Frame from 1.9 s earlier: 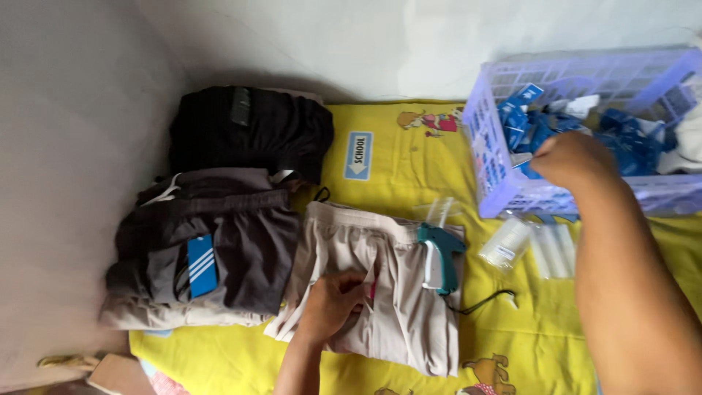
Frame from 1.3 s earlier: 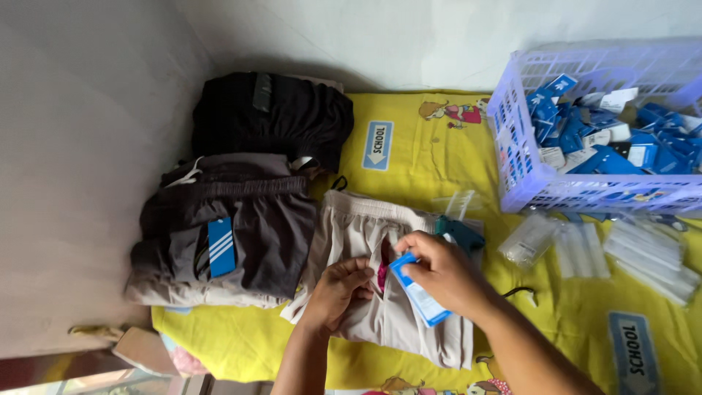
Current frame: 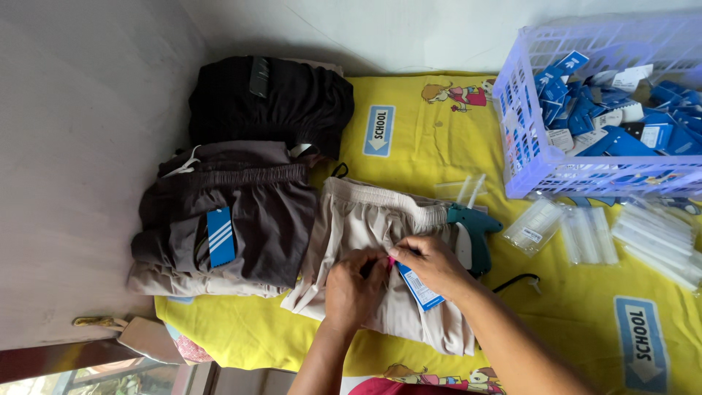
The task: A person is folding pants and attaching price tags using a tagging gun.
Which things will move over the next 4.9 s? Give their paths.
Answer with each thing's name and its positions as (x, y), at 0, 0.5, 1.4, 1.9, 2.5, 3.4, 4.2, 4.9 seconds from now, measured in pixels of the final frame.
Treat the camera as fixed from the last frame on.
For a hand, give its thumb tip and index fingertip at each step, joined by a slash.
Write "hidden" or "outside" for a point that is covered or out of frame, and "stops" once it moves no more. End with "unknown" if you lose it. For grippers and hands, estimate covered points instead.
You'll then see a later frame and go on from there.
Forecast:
blue price tag: (419, 285) (418, 288) (414, 283) (411, 283) (410, 273) (403, 283) stops
teal tagging gun: (473, 234) (473, 234) (473, 234) (473, 234) (473, 234) (473, 234) (473, 231) (404, 290)
right hand: (394, 260)/(392, 267) (393, 263)/(392, 267) (392, 260)/(394, 257) (394, 262)/(395, 259) (395, 264)/(397, 238) (387, 268)/(384, 260) (464, 251)/(498, 224) (410, 304)/(416, 270)

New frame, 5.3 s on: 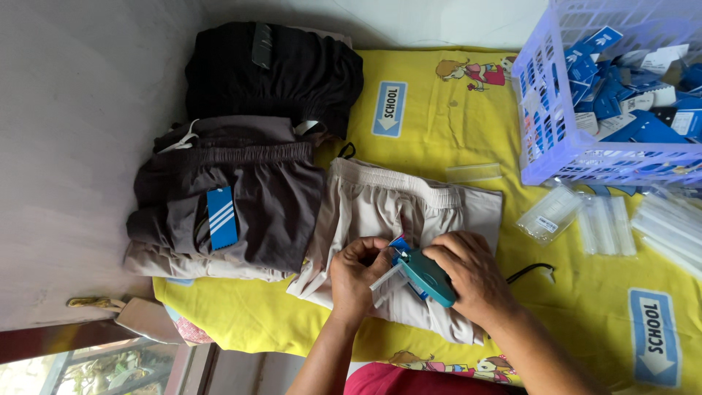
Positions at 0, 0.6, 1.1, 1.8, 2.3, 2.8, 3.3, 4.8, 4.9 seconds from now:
blue price tag: (408, 269) (401, 248) hidden hidden (405, 273) (418, 270) (418, 270) (242, 188) (239, 192)
teal tagging gun: (427, 276) (418, 275) (420, 275) (420, 278) (425, 277) (511, 251) (526, 218) (537, 229) (537, 229)
beige pants with red pocket lining: (401, 248) (401, 248) (401, 248) (401, 248) (401, 248) (401, 248) (401, 248) (219, 180) (222, 182)
left hand: (393, 254)/(391, 256) (394, 257)/(394, 257) (392, 259)/(399, 254) (395, 266)/(402, 256) (389, 269)/(384, 248) (386, 263)/(390, 247) (324, 279)/(323, 280) (147, 242)/(111, 247) (140, 242)/(103, 245)
right hand: (430, 287)/(426, 261) (436, 285)/(422, 259) (431, 269)/(418, 255) (427, 273)/(426, 268) (427, 275)/(423, 261) (511, 246)/(515, 236) (524, 256)/(537, 221) (289, 227)/(296, 182) (283, 237)/(296, 186)

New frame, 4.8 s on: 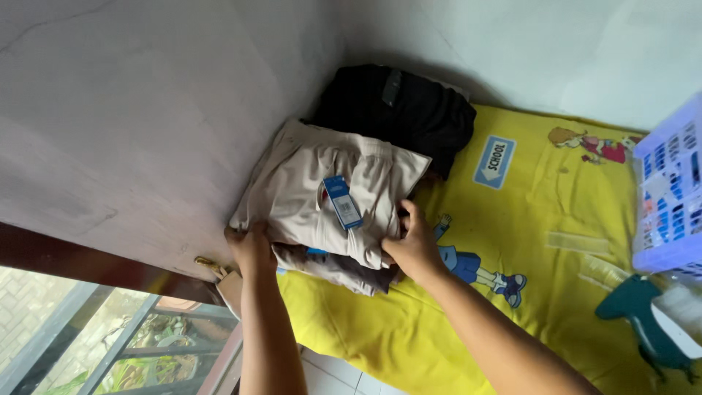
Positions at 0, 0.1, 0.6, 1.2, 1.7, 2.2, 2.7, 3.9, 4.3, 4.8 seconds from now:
beige pants with red pocket lining: (329, 192) (331, 194) (352, 185) stops
left hand: (262, 229)/(233, 226) (257, 228)/(229, 222) (332, 201)/(313, 175) (345, 209)/(319, 188) (481, 242)/(471, 227) (514, 296)/(518, 283) outside outside unknown
right hand: (390, 249)/(402, 210) (384, 257)/(401, 213) (337, 202)/(343, 170) (359, 231)/(362, 195) (552, 255)/(552, 249) outside outside outside outside unknown

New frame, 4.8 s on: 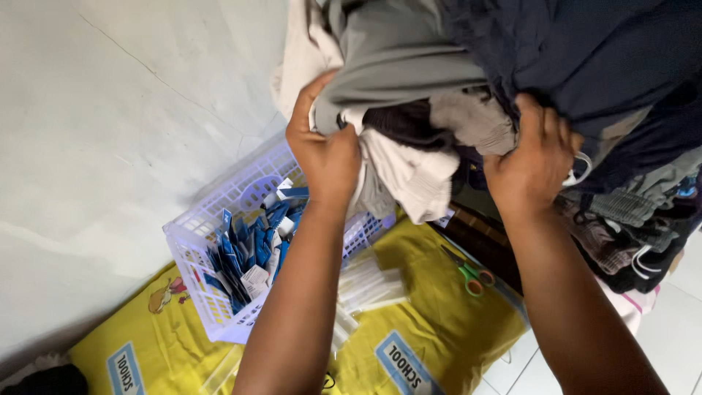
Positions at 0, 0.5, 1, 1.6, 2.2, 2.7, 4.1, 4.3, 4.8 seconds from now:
beige pants with red logo: (307, 66) (360, 122) (334, 261) (336, 284) (425, 274) (410, 316) hidden outside outside
bundle of gray and cream pants: (400, 93) (498, 274) (417, 340) outside (307, 348) outside stops
navy pants with white drawstring: (592, 66) (533, 214) (533, 214) (533, 214) (533, 214) (533, 214) hidden hidden hidden
left hand: (347, 137)/(339, 81) (433, 310)/(464, 256) outside/(426, 393) (440, 387)/(459, 347) outside/(464, 365) outside unknown
right hand: (502, 165)/(523, 106) (499, 232)/(492, 201) (589, 363)/(572, 337) (363, 362)/(338, 285) (445, 210)/(464, 218) (426, 275)/(430, 216) outside/(298, 385) (360, 355)/(335, 339) outside

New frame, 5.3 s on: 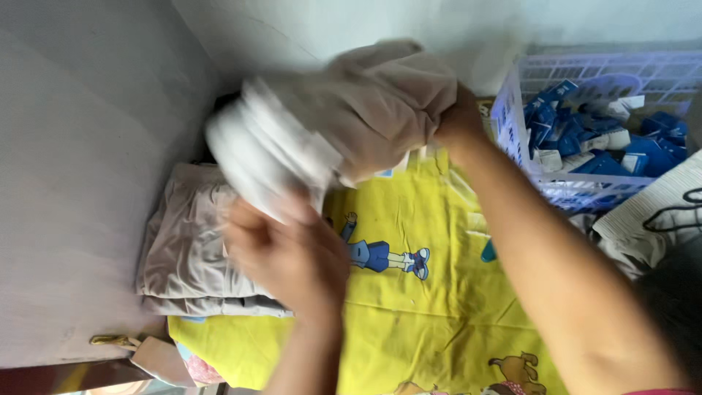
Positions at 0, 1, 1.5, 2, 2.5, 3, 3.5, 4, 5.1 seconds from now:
beige pants with red logo: (346, 121) (424, 182) (415, 172) (415, 182) (427, 124) (417, 216) (416, 216) (420, 261) (418, 243)
left hand: (303, 196)/(284, 220) (390, 248)/(389, 226) (319, 217)/(336, 182) (336, 186)/(362, 168) (323, 193)/(331, 179) (345, 342)/(343, 325) (370, 328)/(379, 320) (330, 370)/(340, 377) (339, 252)/(333, 252)
right hand: (415, 154)/(413, 151) (496, 271)/(501, 213) (538, 217)/(533, 192) (504, 178)/(485, 162) (567, 173)/(554, 143) (498, 337)/(471, 320) (467, 341)/(458, 326) (523, 375)/(502, 366) (476, 247)/(502, 204)

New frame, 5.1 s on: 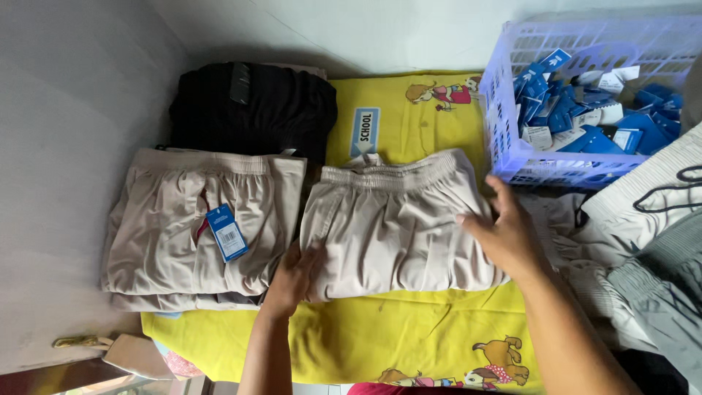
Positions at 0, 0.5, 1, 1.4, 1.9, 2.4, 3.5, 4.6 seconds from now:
beige pants with red logo: (400, 228) (400, 228) (408, 233) (396, 232) (409, 241) (491, 307) (413, 88) (385, 205)
left hand: (317, 240)/(313, 239) (334, 237)/(316, 216) (370, 207)/(353, 174) (359, 183)/(364, 171) (376, 241)/(387, 227) (368, 310)/(388, 273) (295, 64)/(270, 2) (291, 192)/(300, 196)
right hand: (461, 231)/(488, 185) (465, 238)/(466, 204) (470, 248)/(468, 226) (410, 214)/(405, 180) (485, 238)/(466, 197) unknown

